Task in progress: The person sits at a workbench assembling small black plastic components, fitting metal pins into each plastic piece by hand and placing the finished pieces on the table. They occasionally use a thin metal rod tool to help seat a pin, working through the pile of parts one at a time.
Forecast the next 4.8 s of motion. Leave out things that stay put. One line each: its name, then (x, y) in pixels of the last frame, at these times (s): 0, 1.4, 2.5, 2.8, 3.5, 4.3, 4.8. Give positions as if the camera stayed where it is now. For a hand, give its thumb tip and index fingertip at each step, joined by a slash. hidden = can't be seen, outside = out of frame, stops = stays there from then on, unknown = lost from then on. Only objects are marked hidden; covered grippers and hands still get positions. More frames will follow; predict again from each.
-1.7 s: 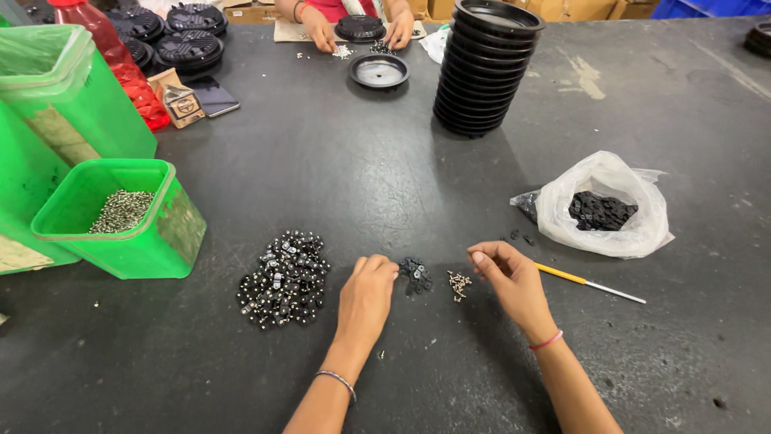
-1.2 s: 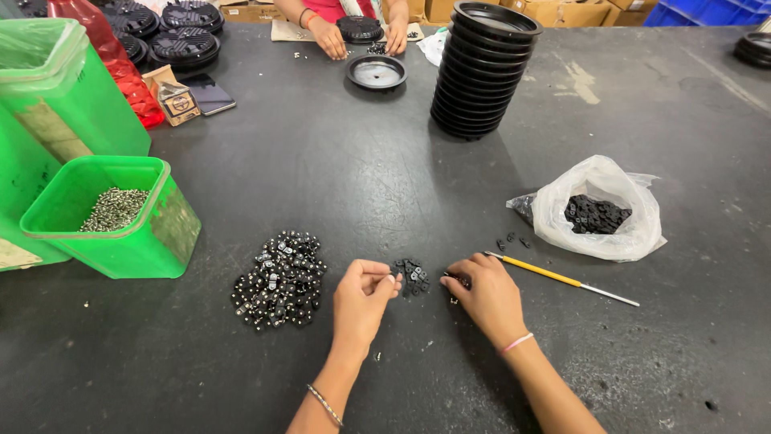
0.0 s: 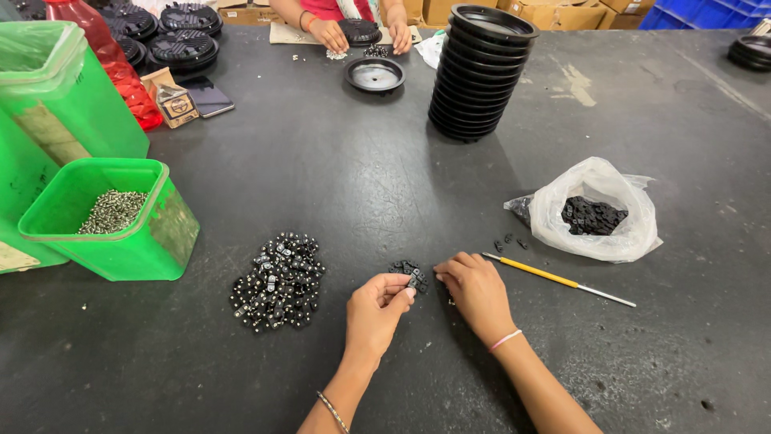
small black plastic piece: (412, 282) (424, 285) (414, 280) (411, 280) (422, 285) (428, 295) hidden
left hand: (411, 291)/(410, 280) (421, 295)/(421, 286) (412, 286)/(411, 280) (410, 285)/(409, 280) (420, 290)/(417, 284) (430, 300)/(425, 297) (288, 272)/(282, 258)
right hand: (442, 277)/(440, 270) (433, 288)/(430, 281) (446, 277)/(449, 273) (442, 275)/(446, 272) (431, 290)/(432, 285) (437, 291)/(435, 288) (472, 257)/(467, 245)

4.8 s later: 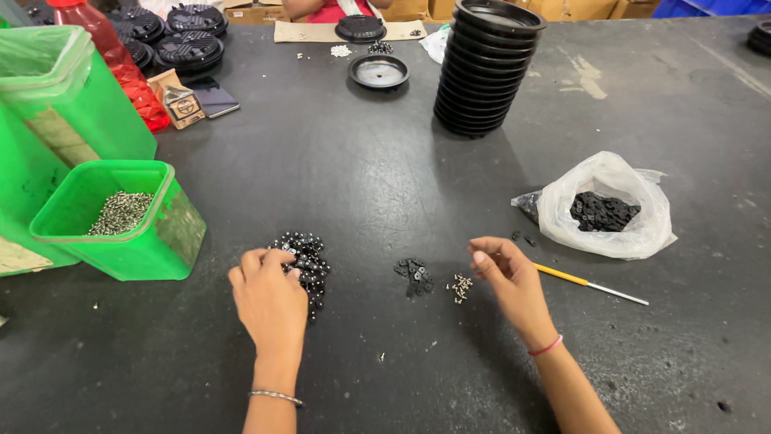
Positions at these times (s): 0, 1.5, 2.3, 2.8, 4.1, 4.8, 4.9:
small black plastic piece: hidden (420, 286) (427, 286) (430, 284) (407, 277) (427, 281) (428, 281)
left hand: (294, 271)/(287, 258) (416, 289)/(418, 282) (422, 291)/(414, 276) (427, 291)/(414, 266) (410, 280)/(411, 277) (428, 288)/(421, 284) (429, 288)/(423, 286)
right hand: (479, 255)/(473, 243) (450, 277)/(450, 269) (437, 290)/(432, 279) (442, 286)/(434, 277) (449, 288)/(451, 284) (439, 286)/(438, 278) (439, 287)/(439, 279)

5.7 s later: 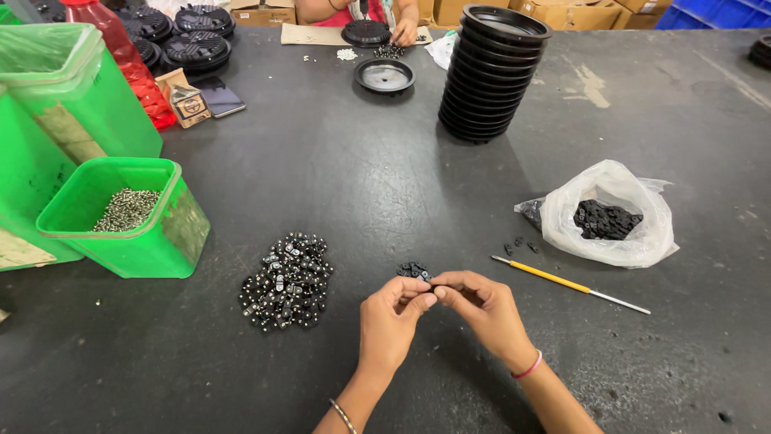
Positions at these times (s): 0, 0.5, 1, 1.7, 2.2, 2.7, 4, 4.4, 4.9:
thin metal rod with yellow grip: (571, 285) (571, 285) (571, 285) (519, 283) (502, 286) (514, 285) (508, 288) (507, 295) (530, 285)
small black plastic piece: (432, 289) (429, 294) (420, 297) (398, 275) (397, 278) (404, 283) (400, 280) (400, 281) hidden
left hand: (432, 295)/(427, 288) (426, 298)/(422, 293) (418, 302)/(417, 299) (397, 282)/(403, 270) (395, 282)/(401, 274) (401, 286)/(405, 280) (398, 282)/(400, 277) (398, 284)/(400, 279) (352, 273)/(350, 263)
right hand: (443, 294)/(437, 284) (439, 297)/(433, 287) (430, 300)/(426, 292) (486, 270)/(481, 252) (446, 290)/(445, 275) (453, 290)/(450, 284) (451, 294)/(446, 290) (449, 300)/(441, 289) (480, 279)/(479, 268)

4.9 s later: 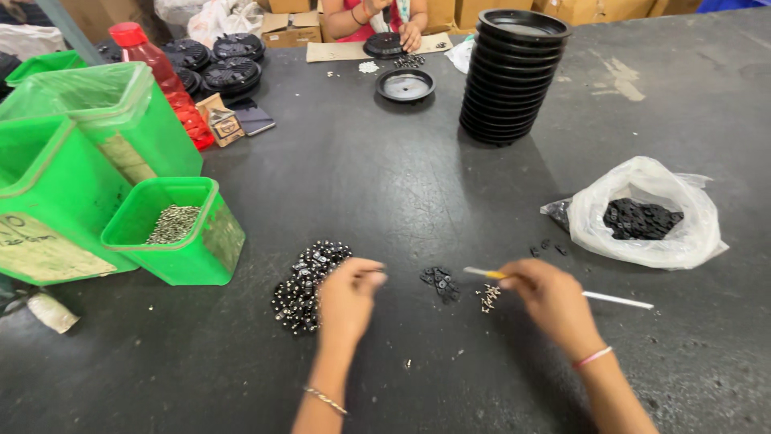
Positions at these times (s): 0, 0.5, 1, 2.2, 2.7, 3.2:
thin metal rod with yellow grip: (559, 288) (617, 305) (610, 301) stops
small black plastic piece: hidden hidden (419, 293) (456, 297) (463, 297) (443, 288)
left hand: (379, 279)/(376, 269) (417, 292)/(430, 276) (413, 295)/(416, 289) (452, 302)/(449, 295) (461, 306)/(461, 298) (443, 294)/(439, 288)
right hand: (507, 283)/(506, 272) (525, 272)/(526, 265) (506, 285)/(501, 275) (464, 301)/(467, 292) (474, 297)/(469, 291) (485, 293)/(485, 283)

